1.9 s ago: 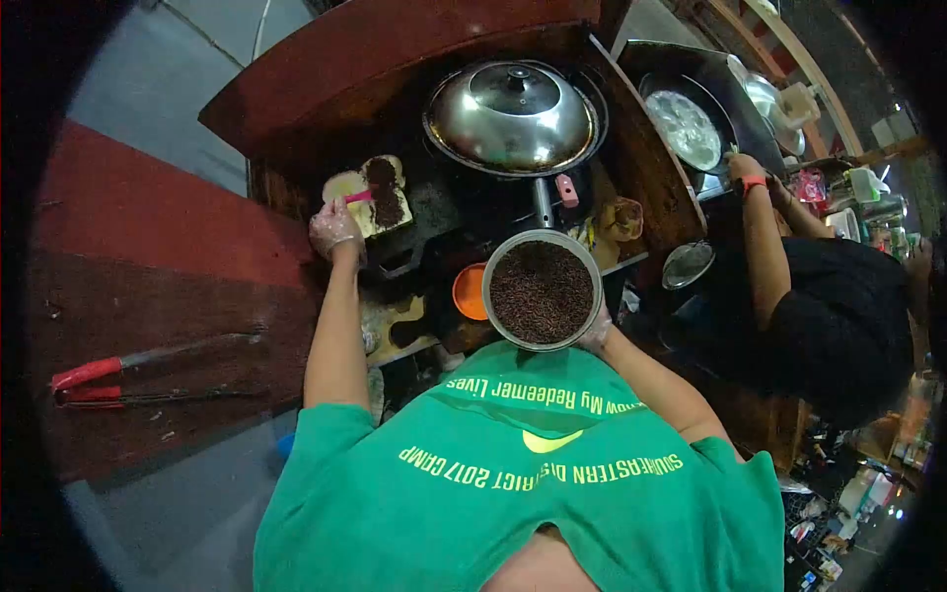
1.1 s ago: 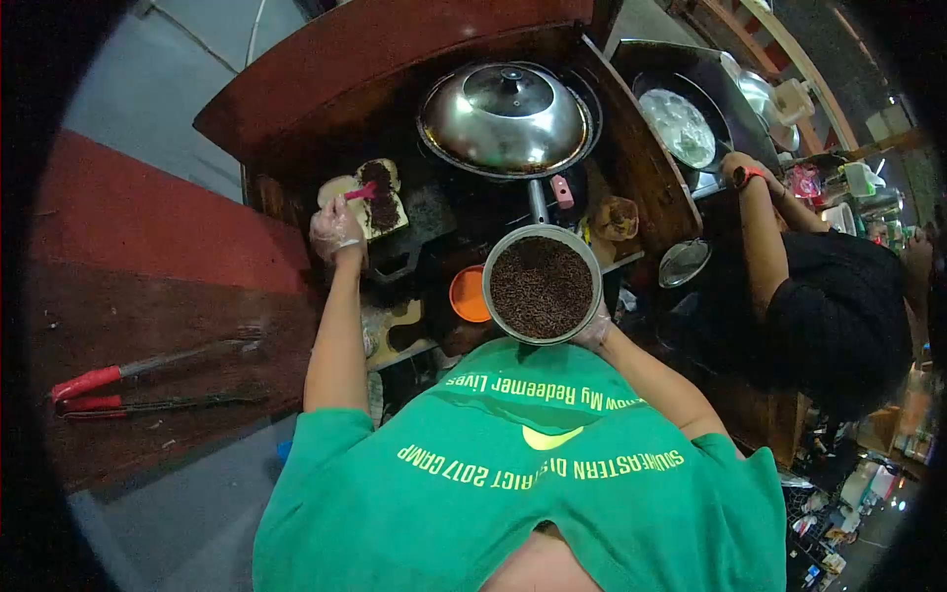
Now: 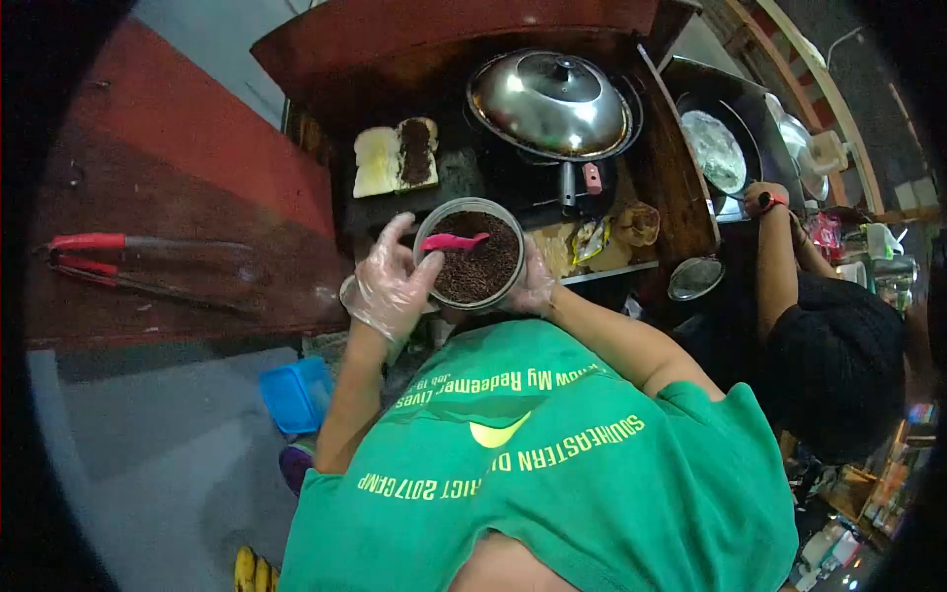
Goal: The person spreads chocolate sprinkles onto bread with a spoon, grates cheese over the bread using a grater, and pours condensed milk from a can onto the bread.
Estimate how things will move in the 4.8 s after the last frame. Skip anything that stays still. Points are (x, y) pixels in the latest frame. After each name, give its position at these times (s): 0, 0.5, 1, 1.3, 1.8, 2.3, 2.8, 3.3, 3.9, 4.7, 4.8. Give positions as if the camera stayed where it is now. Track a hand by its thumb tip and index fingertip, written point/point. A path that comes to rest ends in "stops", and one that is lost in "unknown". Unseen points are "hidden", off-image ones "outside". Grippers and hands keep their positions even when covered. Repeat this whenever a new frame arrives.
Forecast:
pink plastic spoon: (453, 241) (468, 257) (477, 253) (495, 249) (552, 241) (571, 232) stops
round tub of chocolate sprinkles: (469, 255) (470, 269) (487, 261) (504, 257) (558, 248) (577, 240) stops
round orange lid: (493, 226) (493, 226) (559, 253) (573, 248) hidden hidden hidden hidden hidden hidden hidden
blue plastic box: (302, 398) (302, 398) (302, 398) (302, 398) (302, 398) (302, 398) (302, 398) (304, 385) (354, 374) (513, 291) (527, 291)
blue square lid: (287, 400) (287, 400) (287, 400) (287, 400) (287, 400) (287, 400) (287, 400) (287, 393) (343, 377) (498, 282) (516, 283)
left hand: (435, 256)/(417, 217) (446, 274)/(453, 251) (461, 266)/(466, 250) (478, 261)/(481, 245) (535, 251)/(538, 235) (553, 245)/(553, 236) (437, 293)/(421, 278) (301, 386)/(295, 394) (377, 393)/(370, 395) (530, 306)/(495, 238) (538, 304)/(505, 237)
right hand: (517, 228)/(478, 234) (507, 242)/(485, 252) (517, 270)/(526, 276) (530, 271)/(538, 275) (588, 256)/(587, 264) (583, 263)/(581, 263) (557, 295)/(561, 286) (417, 367)/(412, 362) (355, 326)/(338, 346) (533, 249)/(494, 259) (538, 251)/(497, 263)

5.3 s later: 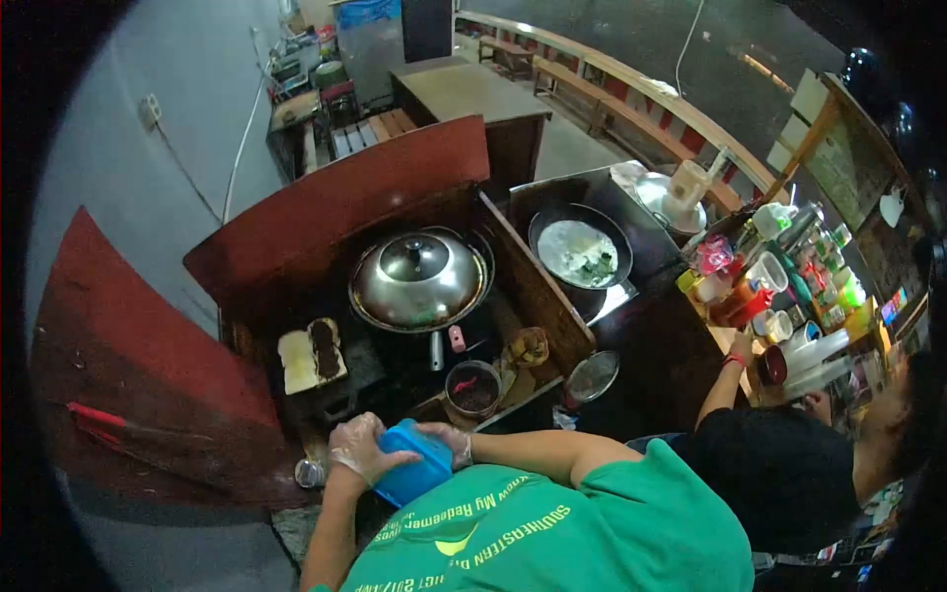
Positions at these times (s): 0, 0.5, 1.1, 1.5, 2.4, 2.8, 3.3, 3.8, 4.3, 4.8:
blue plastic box: (419, 466) (424, 441) (425, 437) (403, 433) stops
blue square lid: (405, 459) (325, 456) (397, 428) (431, 414) (433, 424) stops
left hand: (414, 457)/(378, 433) (330, 453)/(316, 457) (398, 433)/(402, 429) (385, 435)/(376, 424) (366, 444)/(364, 433) (373, 428)/(372, 416) (420, 374)/(424, 358) (578, 383)/(595, 360) (647, 411)/(664, 393) (666, 424)/(688, 415)
right hand: (415, 419)/(392, 441) (443, 403)/(416, 419) (449, 401)/(421, 418) (424, 413)/(418, 420) (445, 452)/(434, 438) (444, 439)/(440, 423) (534, 438)/(525, 422) (643, 445)/(630, 427) (677, 434)/(668, 416) (683, 448)/(679, 431)

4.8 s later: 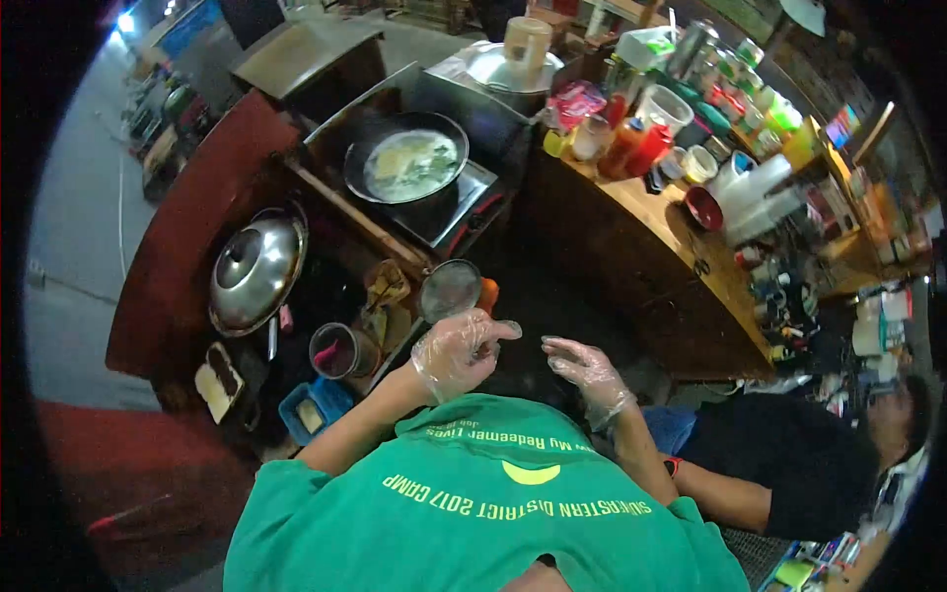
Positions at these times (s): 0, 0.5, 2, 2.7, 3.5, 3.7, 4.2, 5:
left hand: (488, 350)/(513, 332) (495, 365)/(523, 346) (502, 359)/(534, 350) (621, 421)/(647, 414) (625, 308)/(622, 306) (634, 276)/(627, 277) (736, 319)/(728, 316) (796, 454)/(797, 453)
right hand: (553, 362)/(548, 337) (554, 370)/(553, 348) outside (724, 539)/(745, 488) (675, 400)/(682, 362) (652, 389)/(665, 374) (705, 418)/(708, 419) (763, 534)/(752, 546)

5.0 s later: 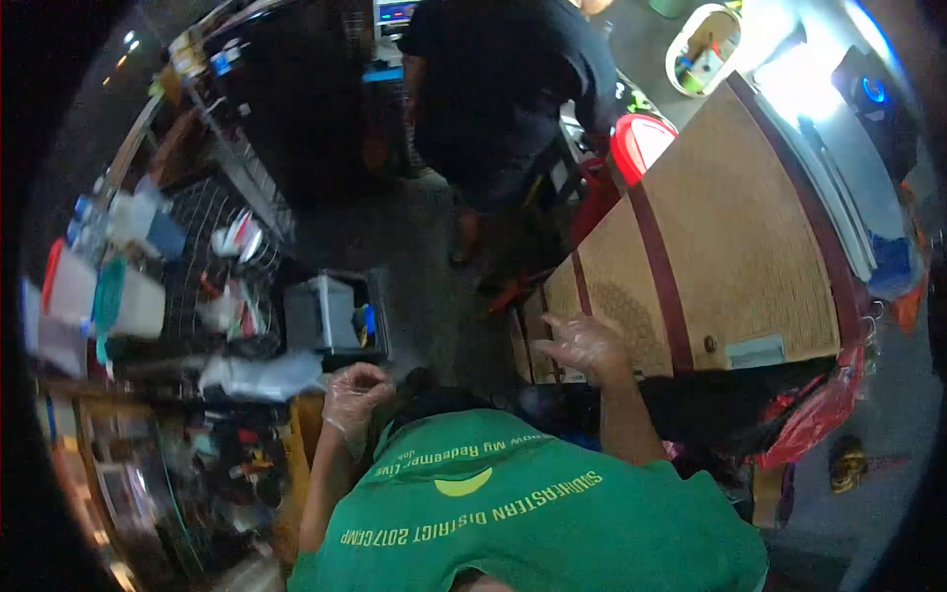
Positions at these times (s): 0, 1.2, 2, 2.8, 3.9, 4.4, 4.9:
left hand: (387, 384)/(382, 378) (561, 136)/(564, 137) (586, 148)/(590, 150) (596, 141)/(599, 140) (582, 132)/(583, 134) (614, 137)/(612, 143) (612, 122)/(616, 124)
right hand: (541, 348)/(550, 317) (585, 152)/(595, 146) (573, 171)/(586, 172) (571, 205)/(585, 202) (540, 344)/(554, 347) (531, 353)/(545, 360) (528, 333)/(542, 340)

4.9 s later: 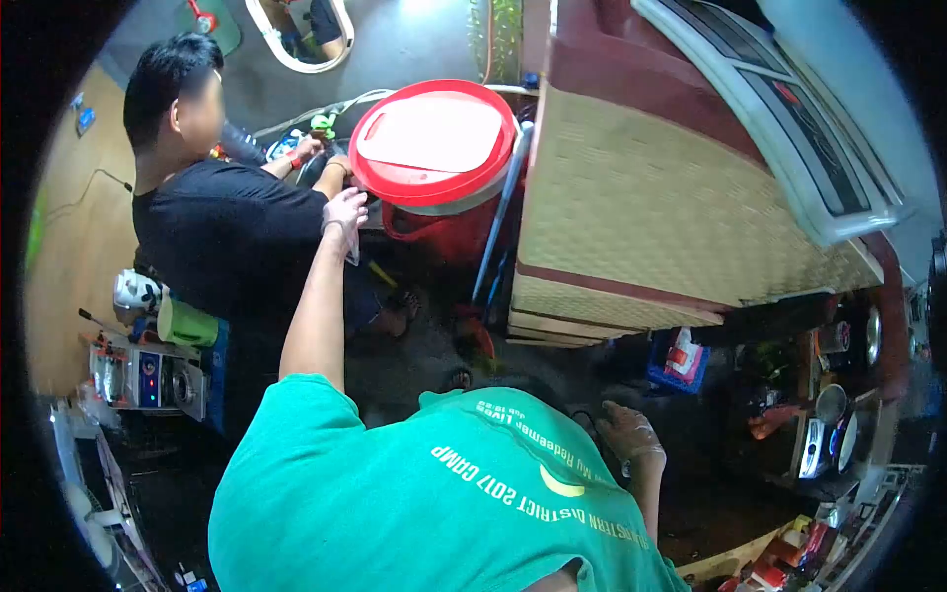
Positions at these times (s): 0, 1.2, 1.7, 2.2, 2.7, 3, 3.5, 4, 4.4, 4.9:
flat metal hand grater: hidden (318, 161) (335, 144) (431, 274) (535, 382) (693, 452) (730, 498) (816, 431) (783, 487) (792, 476)
left hand: (355, 190)/(357, 183) (335, 170)/(322, 170) (340, 162)/(331, 146) (418, 312)/(434, 258) (440, 358)/(454, 333) (538, 390)/(560, 376) (702, 444)/(711, 430) (813, 444)/(822, 431) (807, 399)/(806, 390) (835, 300)/(834, 294)
right hand: (602, 419)/(607, 400) (544, 411)/(556, 395) (516, 404)/(530, 385) (420, 305)/(423, 295) (554, 409)/(557, 413) (677, 475)/(666, 482) (717, 502)/(705, 505) (805, 456)/(797, 462) (783, 490)/(779, 491) (787, 475)/(782, 473)

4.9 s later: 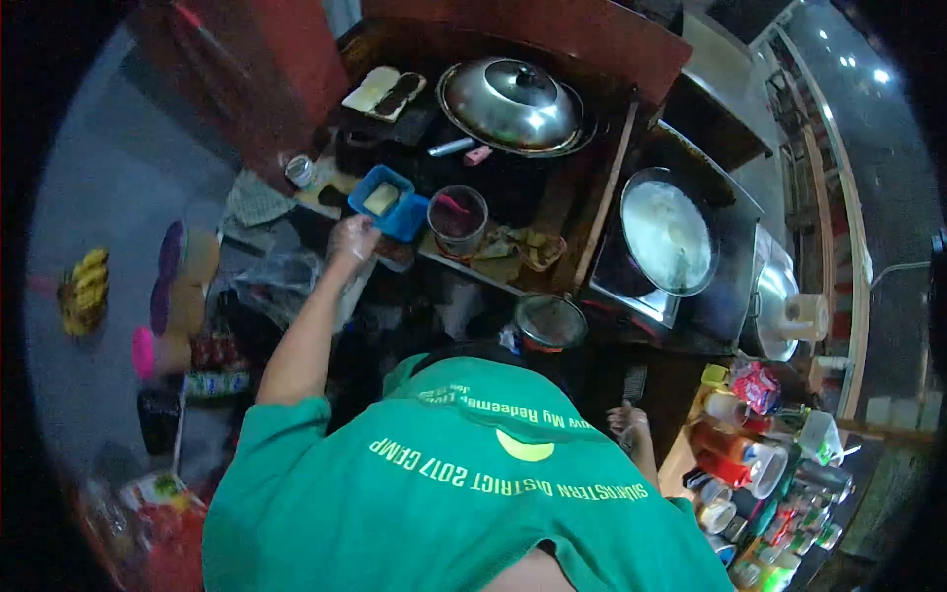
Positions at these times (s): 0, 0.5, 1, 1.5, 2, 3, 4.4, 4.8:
flat metal hand grater: (635, 385) (575, 387) (604, 353) (546, 264) (462, 184) (395, 98) (390, 73) (391, 72)
left hand: (380, 231)/(374, 221) (395, 192)/(393, 192) (409, 194)/(402, 198) (417, 192)/(415, 192) (418, 196)/(416, 198) (393, 175)/(399, 169) (388, 72)/(391, 73) (393, 73)/(394, 73)
right hand: (624, 397)/(611, 409) (557, 399)/(532, 404) (576, 373)/(553, 381) (517, 293)/(496, 309) (438, 215)/(426, 231) (375, 133)/(388, 121) (380, 96)/(388, 98) (377, 94)/(386, 96)

